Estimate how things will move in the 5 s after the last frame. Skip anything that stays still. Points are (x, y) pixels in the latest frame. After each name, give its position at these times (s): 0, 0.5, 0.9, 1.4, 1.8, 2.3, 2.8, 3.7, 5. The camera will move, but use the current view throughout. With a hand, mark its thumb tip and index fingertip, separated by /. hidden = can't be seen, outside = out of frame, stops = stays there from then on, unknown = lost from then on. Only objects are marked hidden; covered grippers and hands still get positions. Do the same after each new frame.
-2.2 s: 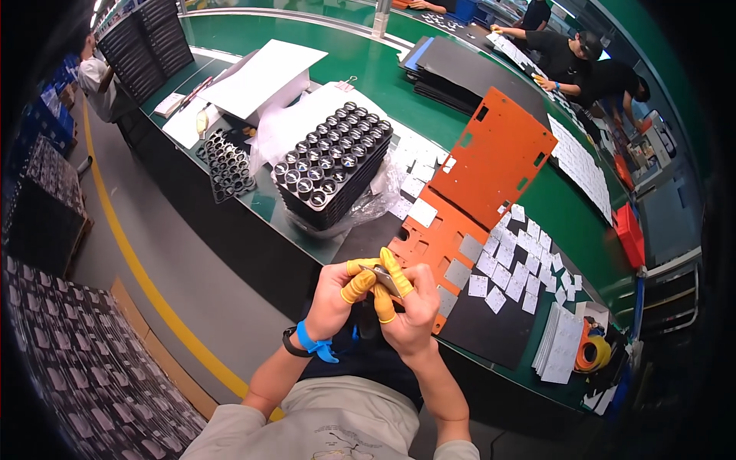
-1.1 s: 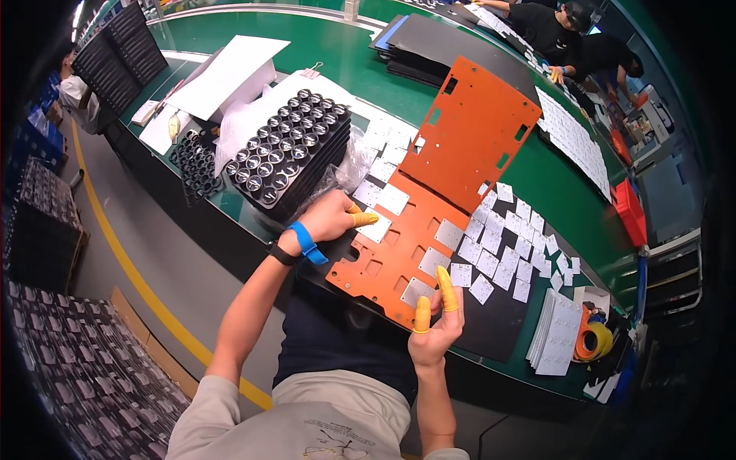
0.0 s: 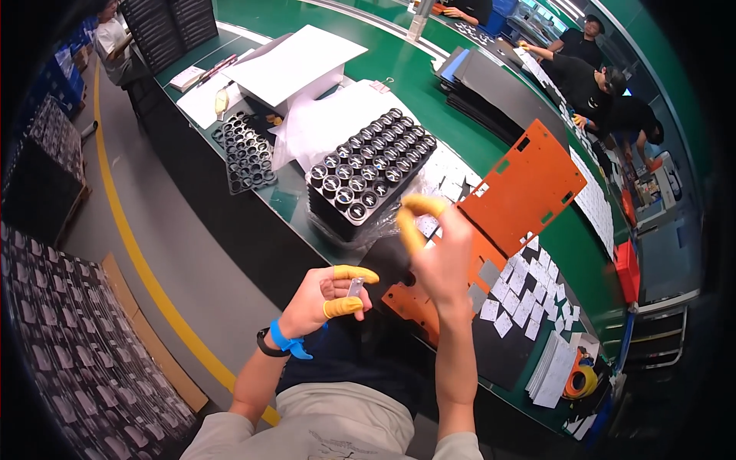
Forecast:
small white square circuit board: (355, 289) (352, 274) (352, 285) (373, 306) (379, 312) (385, 308) (424, 320) (404, 281) hidden
round black lens cup: hidden (405, 184) (381, 276) (394, 291) (395, 304) (394, 305) (423, 311) hidden hidden
left hand: (360, 308)/(373, 277) (355, 295)/(368, 249) (343, 304)/(367, 258) (371, 329)/(381, 271) (367, 323)/(391, 280) (390, 321)/(390, 279) (407, 312)/(418, 302) (406, 275)/(387, 276) (406, 327)/(396, 300)
right hand: (396, 226)/(403, 207) (394, 178)/(411, 174) (383, 285)/(384, 263) (393, 303)/(393, 280) (398, 315)/(399, 289) (400, 323)/(403, 297) (408, 320)/(426, 297) (482, 289)/(500, 266) (433, 370)/(394, 350)

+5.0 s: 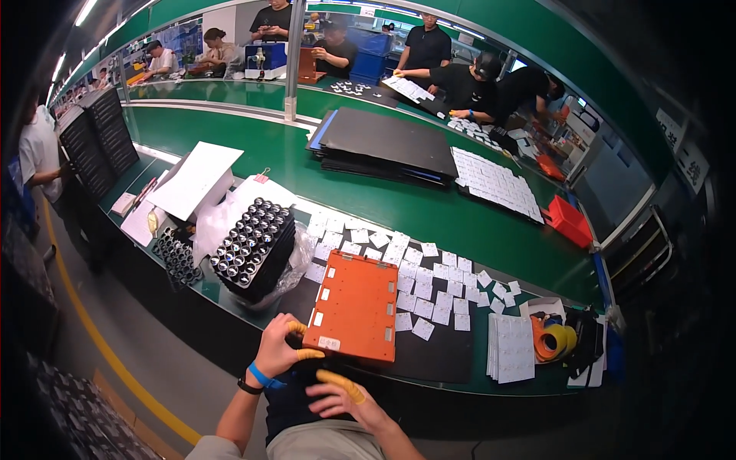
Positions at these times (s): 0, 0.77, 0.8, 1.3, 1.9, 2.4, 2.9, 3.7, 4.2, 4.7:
orange hinged assembly jig: (355, 306) (381, 240) (384, 218) (374, 99) (358, 117) (349, 119) (355, 121) stops
left hand: (320, 353)/(304, 335) (303, 346)/(298, 329) (303, 340)/(298, 325) (308, 321)/(306, 317) (304, 325)/(304, 322) (301, 321)/(302, 314) (302, 317)/(299, 313) (300, 310)/(300, 306) (293, 303)/(292, 299) (290, 299)/(286, 295)
right hand: (351, 380)/(322, 376) (407, 305)/(407, 273) (415, 277)/(414, 249) (379, 91)/(378, 88) (369, 114)/(361, 115) (369, 116)/(361, 114) (384, 69)/(370, 83) (416, 385)/(403, 401) (412, 408)/(402, 418) (373, 392)/(366, 404)

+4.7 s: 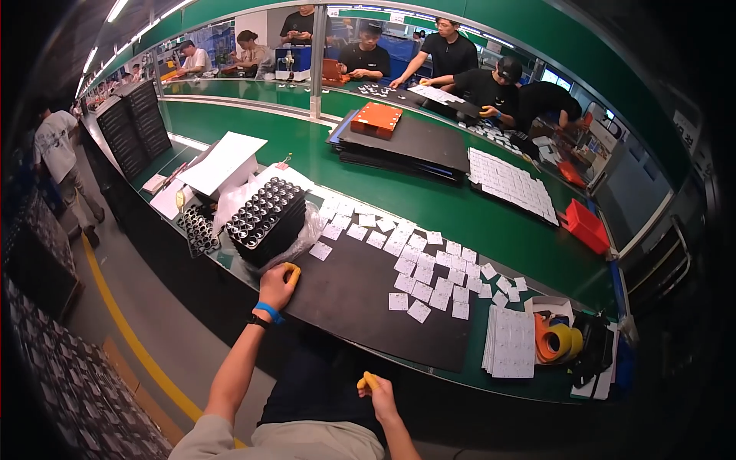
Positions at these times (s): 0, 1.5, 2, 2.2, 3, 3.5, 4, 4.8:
left hand: (296, 271)/(294, 268) (301, 270)/(299, 267) (299, 271)/(296, 268) (296, 274)/(294, 271) (332, 304)/(334, 288) (398, 351)/(396, 324) (406, 344)/(409, 314) (405, 334)/(409, 304)
right hand: (366, 373)/(357, 384) (342, 389)/(331, 396) (346, 390)/(334, 394) (348, 395)/(336, 399) (459, 288)/(466, 281) (488, 270)/(494, 266) stops

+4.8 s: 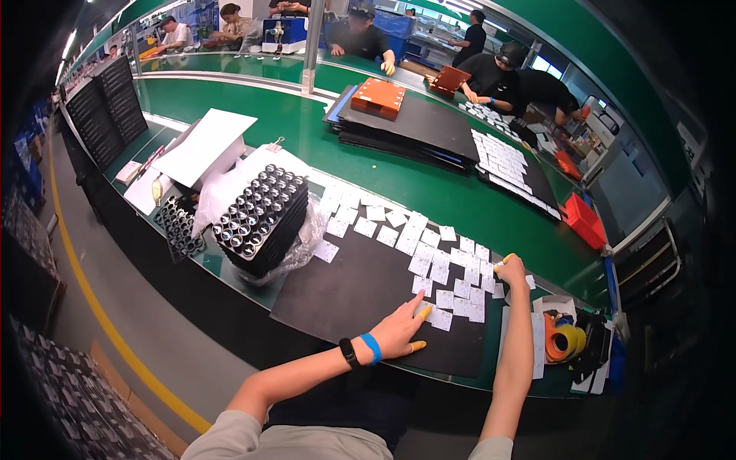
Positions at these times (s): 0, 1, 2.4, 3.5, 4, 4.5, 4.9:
right hand: (494, 268)/(505, 262) (495, 268)/(505, 262) (496, 267)/(503, 262) (494, 267)/(504, 261) (494, 268)/(507, 258) (496, 269)/(518, 248) (498, 268)/(506, 255)

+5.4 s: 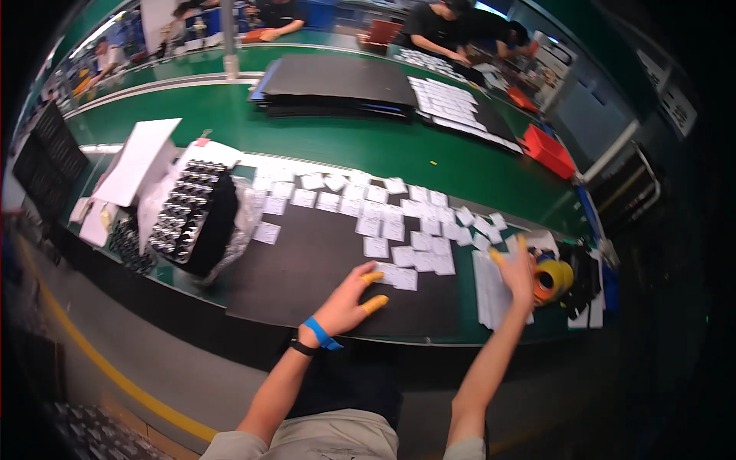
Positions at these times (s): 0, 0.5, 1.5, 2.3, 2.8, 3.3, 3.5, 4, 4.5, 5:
large white circuit board panel: (497, 290) (506, 285) (415, 277) (375, 302) (306, 322) (290, 334) (292, 331) (352, 307) (357, 307) (349, 317)
left hand: (383, 300)/(382, 276) (389, 305)/(389, 278) (404, 294)/(403, 269) (332, 269)/(349, 276) (302, 278)/(313, 304) (305, 300)/(306, 322) (312, 322)/(309, 329) (318, 304)/(340, 293) (331, 304)/(345, 292) (327, 325)/(332, 312)
right hand: (493, 255)/(519, 235) (487, 312)/(528, 286) (377, 317)/(451, 272) (395, 317)/(395, 327) (319, 365)/(346, 369) (302, 389)/(322, 381) (309, 390)/(327, 380) (390, 294)/(377, 308) (387, 295)/(379, 316) (382, 311)/(372, 321)

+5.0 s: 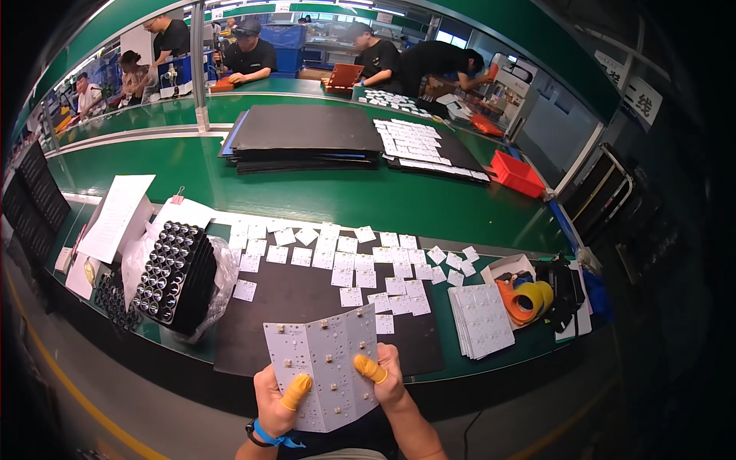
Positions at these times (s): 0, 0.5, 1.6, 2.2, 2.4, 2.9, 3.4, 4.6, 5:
large white circuit board panel: (327, 368) (335, 346) (325, 379) (335, 385) (334, 388) (338, 384) (331, 382) (330, 372) (330, 384)
left hand: (306, 378)/(310, 365) (316, 346)/(313, 335) (297, 369)/(307, 350) (296, 402)/(301, 361) (297, 411)/(302, 367) (304, 396)/(319, 370) (310, 394)/(322, 378) (324, 387)/(321, 372) (307, 392)/(319, 361)
right hand: (357, 359)/(350, 369) (356, 349)/(358, 352) (347, 401)/(355, 405) (381, 393)/(363, 391) (388, 394)/(372, 378) (375, 378)/(356, 370) (363, 376)/(351, 376) (353, 365)/(350, 373) (359, 374)/(344, 375)

